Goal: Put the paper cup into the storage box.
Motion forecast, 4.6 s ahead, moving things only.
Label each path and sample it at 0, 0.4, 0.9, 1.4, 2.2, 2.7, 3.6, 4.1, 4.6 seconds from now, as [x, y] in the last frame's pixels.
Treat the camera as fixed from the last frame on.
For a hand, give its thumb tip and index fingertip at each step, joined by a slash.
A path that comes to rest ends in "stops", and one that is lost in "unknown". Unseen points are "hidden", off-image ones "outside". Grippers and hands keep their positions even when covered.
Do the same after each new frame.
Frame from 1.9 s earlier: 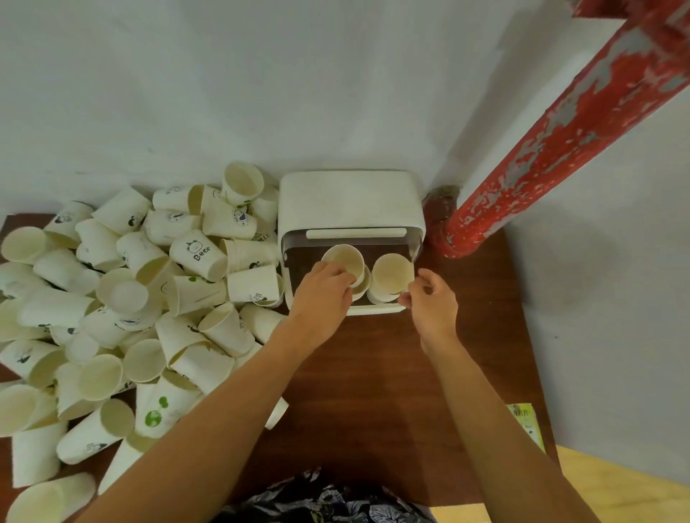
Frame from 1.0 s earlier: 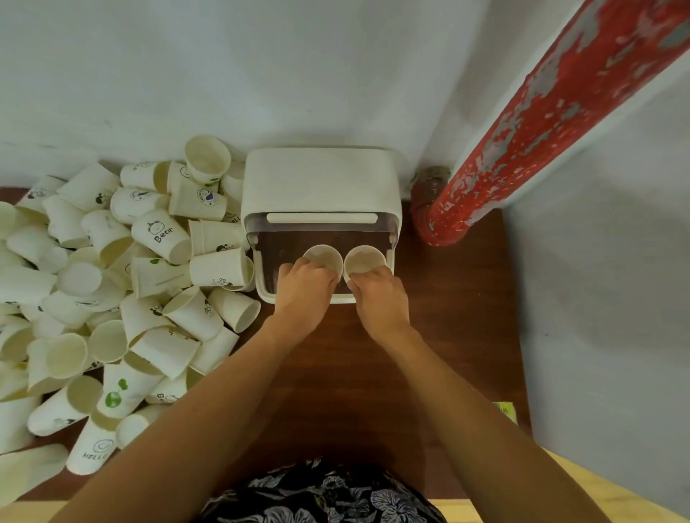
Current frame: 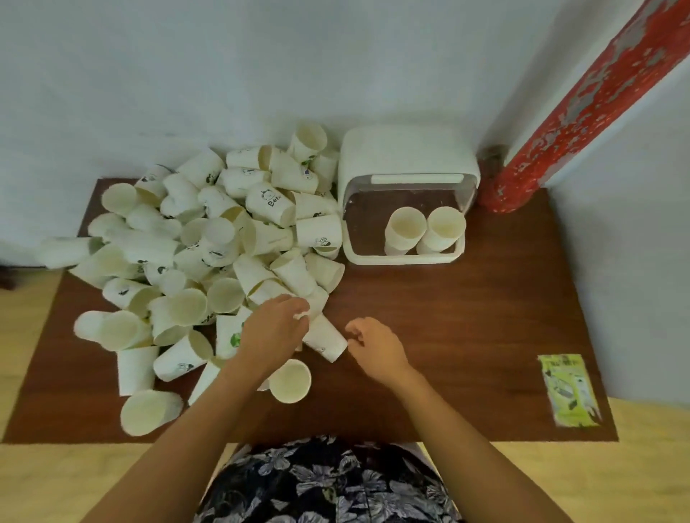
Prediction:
white paper cup: [290, 381] [290, 381] [296, 376] [321, 351] [422, 206] [416, 206] [408, 220] [403, 201] [403, 205]
paper cup with HELLO print: [325, 338] [313, 335] [318, 348] [361, 378] [479, 200] [451, 222] [447, 222] [439, 200] [436, 206]
paper cup with percent sign: hidden hidden hidden hidden [383, 347] [383, 347] [383, 347] [383, 347] [443, 273]
left hand: [307, 315]/[308, 306] [290, 395]/[307, 354] [294, 392]/[308, 351] [321, 362]/[323, 358] [428, 222]/[426, 220] [430, 219]/[425, 217] [416, 244]/[387, 212] [420, 211]/[394, 198] [395, 253]/[386, 242]
right hand: [353, 339]/[347, 328] [326, 372]/[303, 332] [329, 363]/[320, 332] [360, 368]/[366, 359] [477, 222]/[469, 218] [449, 237]/[445, 240] [438, 239]/[466, 210] [430, 211]/[459, 183] [445, 269]/[453, 256]

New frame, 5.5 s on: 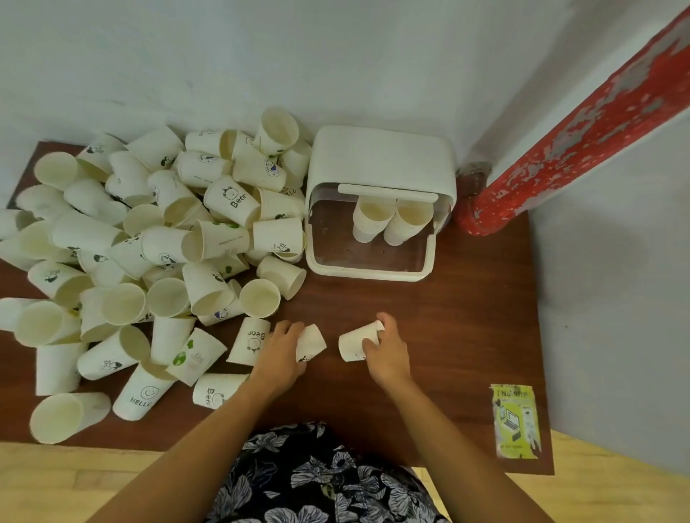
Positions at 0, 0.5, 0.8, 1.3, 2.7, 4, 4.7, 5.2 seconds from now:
paper cup with percent sign: [360, 341] [347, 244] [338, 247] [337, 245] hidden hidden hidden hidden
white paper cup: [308, 343] [289, 327] [286, 294] [316, 225] [318, 251] [318, 251] hidden hidden
white printed paper cup: [219, 391] [219, 391] [219, 391] [219, 391] [235, 382] [314, 277] [334, 239] hidden
paper cup with HELLO smiley: [142, 391] [142, 391] [142, 391] [142, 391] [161, 382] [256, 270] [315, 221] [329, 246]
left hand: [305, 363]/[302, 325] [272, 329]/[288, 298] [277, 300]/[290, 283] [315, 250]/[322, 240] [149, 399]/[160, 368] [242, 285]/[247, 277] [317, 242]/[319, 235] [296, 263]/[301, 253]
right hand: [371, 340]/[377, 316] [350, 261]/[345, 251] [341, 273]/[330, 266] [363, 266]/[352, 252] [285, 367]/[283, 345] [328, 296]/[329, 283] [348, 269]/[342, 254] [342, 282]/[335, 270]

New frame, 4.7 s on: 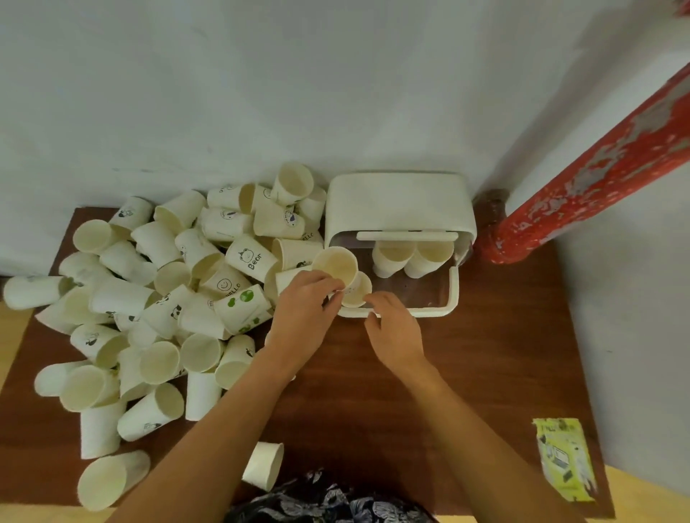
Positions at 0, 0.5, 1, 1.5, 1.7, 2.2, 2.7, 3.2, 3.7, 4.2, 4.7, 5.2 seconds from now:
paper cup with HELLO smiley: [335, 267] [351, 288] [351, 288] [351, 288] [351, 288] [351, 288] [351, 288] hidden hidden hidden hidden hidden
paper cup with Deer print: [263, 466] [263, 466] [263, 466] [266, 448] [283, 428] [312, 365] [366, 276] [353, 285] hidden hidden hidden hidden
white paper cup: [239, 356] [239, 356] [239, 356] [239, 356] [243, 360] [255, 334] [283, 309] [309, 283] [355, 281] stops
paper cup with green globe print: [231, 431] [231, 431] [231, 431] [231, 431] [231, 431] [231, 431] [231, 431] [231, 431] [231, 431] [231, 431] [256, 455] [266, 438]
white paper cup: [203, 395] [203, 395] [203, 395] [203, 395] [203, 395] [203, 395] [203, 395] [203, 395] [203, 395] [203, 395] [207, 392] [225, 420]
left hand: [340, 294]/[341, 285] [321, 314]/[324, 303] [227, 384]/[231, 370] [214, 405]/[220, 382] [223, 391]/[228, 371] [230, 362]/[233, 361] [279, 331]/[278, 328] [314, 305]/[316, 304] [355, 297]/[357, 284] [267, 376]/[269, 364] [206, 421]/[207, 384] [218, 418]/[219, 409]
right hand: [373, 313]/[364, 297] [368, 327]/[359, 314] [277, 427]/[294, 431] [273, 444]/[276, 459] [293, 433]/[290, 441] [320, 380]/[315, 380] [363, 293]/[360, 287] [364, 303]/[357, 301] [393, 325]/[384, 319] [296, 407]/[302, 408] [275, 449]/[281, 453] [288, 432]/[292, 423]

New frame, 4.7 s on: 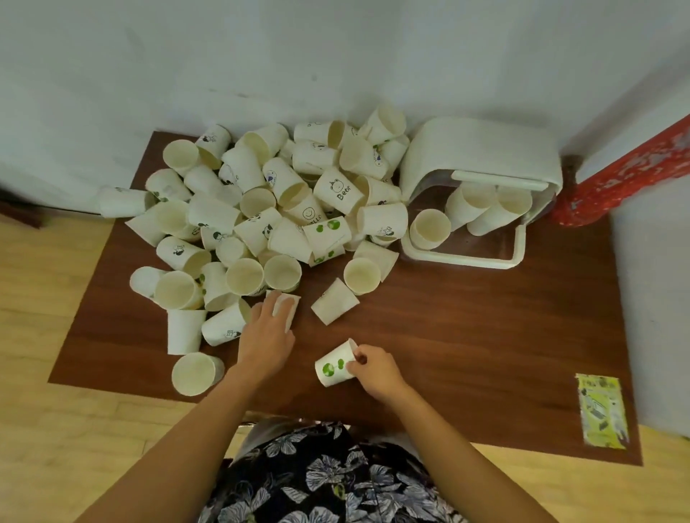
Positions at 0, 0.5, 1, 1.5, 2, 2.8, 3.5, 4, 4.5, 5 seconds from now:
paper cup with green globe print: [337, 363] [357, 345] [454, 238] [435, 223] hidden hidden hidden hidden hidden hidden
white paper cup: [284, 311] [299, 338] [359, 243] [381, 217] [434, 209] [429, 228] [429, 228] [429, 228] hidden hidden
white paper cup: [362, 275] [362, 275] [362, 275] [362, 275] [362, 275] [362, 275] [394, 266] [458, 200] [455, 215] hidden
paper cup with green leaf print: [327, 234] [327, 234] [327, 234] [327, 234] [327, 234] [333, 234] [349, 243] [375, 218] [438, 195] [443, 203]
left hand: [288, 332]/[289, 300] [301, 330]/[300, 323] [351, 258]/[351, 254] [390, 229]/[392, 224] [441, 227]/[444, 222] [334, 254]/[326, 221] [341, 238]/[334, 220] [367, 222]/[374, 214] [440, 214]/[444, 210] [450, 225]/[450, 221]
right hand: [350, 364]/[354, 369] [371, 346]/[371, 340] [452, 249]/[447, 246] [444, 237]/[435, 223] [471, 258]/[461, 250] [395, 277]/[384, 261] [404, 276]/[399, 269] [457, 222]/[451, 213] [456, 242]/[447, 233] [465, 232]/[459, 222]

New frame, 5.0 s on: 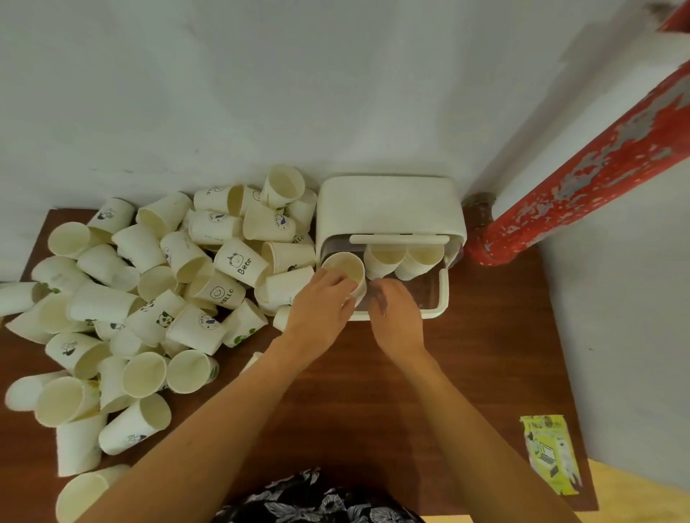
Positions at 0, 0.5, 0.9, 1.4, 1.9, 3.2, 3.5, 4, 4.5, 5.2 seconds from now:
paper cup with green leaf print: [343, 272] [347, 282] [345, 283] [344, 289] [344, 289] hidden hidden hidden hidden hidden
white paper cup: [252, 362] [252, 362] [252, 362] [252, 362] [265, 371] [344, 295] hidden hidden hidden hidden
paper cup with blue print: [196, 329] [196, 329] [196, 329] [196, 329] [201, 325] [331, 262] [349, 280] [345, 287] stops
paper cup with green print: [244, 322] [244, 322] [244, 322] [244, 322] [244, 322] [244, 322] [244, 322] [244, 322] [244, 322] [254, 355]
white paper cup: [191, 371] [191, 371] [191, 371] [191, 371] [191, 371] [191, 371] [191, 371] [191, 371] [179, 389] [195, 365]
left hand: [351, 296]/[351, 291] [348, 298]/[337, 269] [339, 293]/[333, 269] [237, 328]/[232, 307] [199, 338]/[178, 306] [328, 285]/[336, 279] [347, 296]/[356, 292] [310, 307]/[313, 297] [200, 395]/[205, 390] [207, 370]/[211, 368]
right hand: [374, 295]/[369, 284] [358, 290]/[360, 263] [352, 294]/[355, 269] [294, 337]/[289, 335] [276, 375]/[275, 370] [368, 315]/[366, 292] [381, 316]/[377, 294] [354, 325]/[345, 315] [258, 352]/[268, 320] [271, 363]/[267, 359]

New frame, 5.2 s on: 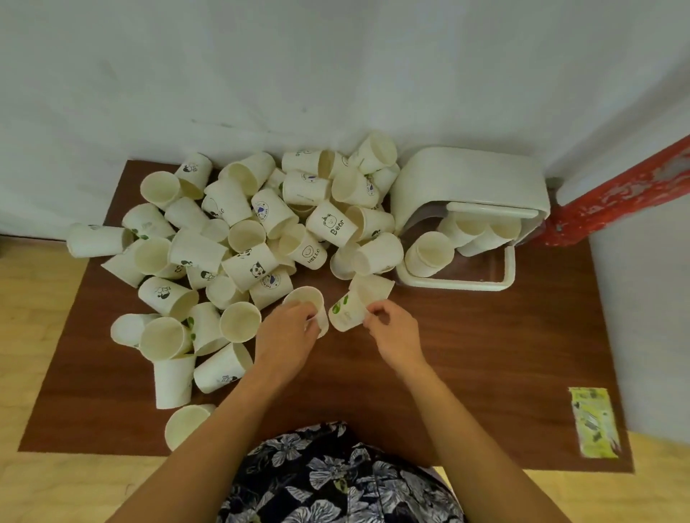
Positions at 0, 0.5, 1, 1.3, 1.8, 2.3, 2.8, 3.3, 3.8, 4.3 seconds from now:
paper cup with green print: [351, 307] [466, 234] hidden hidden hidden hidden hidden hidden hidden hidden
white paper cup: [306, 310] [395, 238] [449, 221] [450, 242] [434, 248] [433, 248] [430, 232] [425, 223] stops
white paper cup: hidden hidden hidden hidden hidden hidden hidden [337, 245] [330, 247] [326, 255]
left hand: [314, 316]/[315, 315] [400, 255]/[399, 251] [452, 243]/[450, 243] [452, 260]/[451, 245] [439, 260]/[427, 234] [439, 262]/[426, 234] [431, 243]/[430, 249] [426, 239]/[422, 234] [349, 266]/[342, 252] [329, 279]/[327, 263]
right hand: [366, 316]/[363, 312] [465, 256]/[461, 244] [444, 267]/[434, 258] [472, 265]/[469, 248] [442, 257]/[448, 235] [443, 254]/[447, 245] [435, 242]/[429, 238] [431, 219]/[425, 222] [389, 260]/[398, 239] [389, 263]/[385, 258]

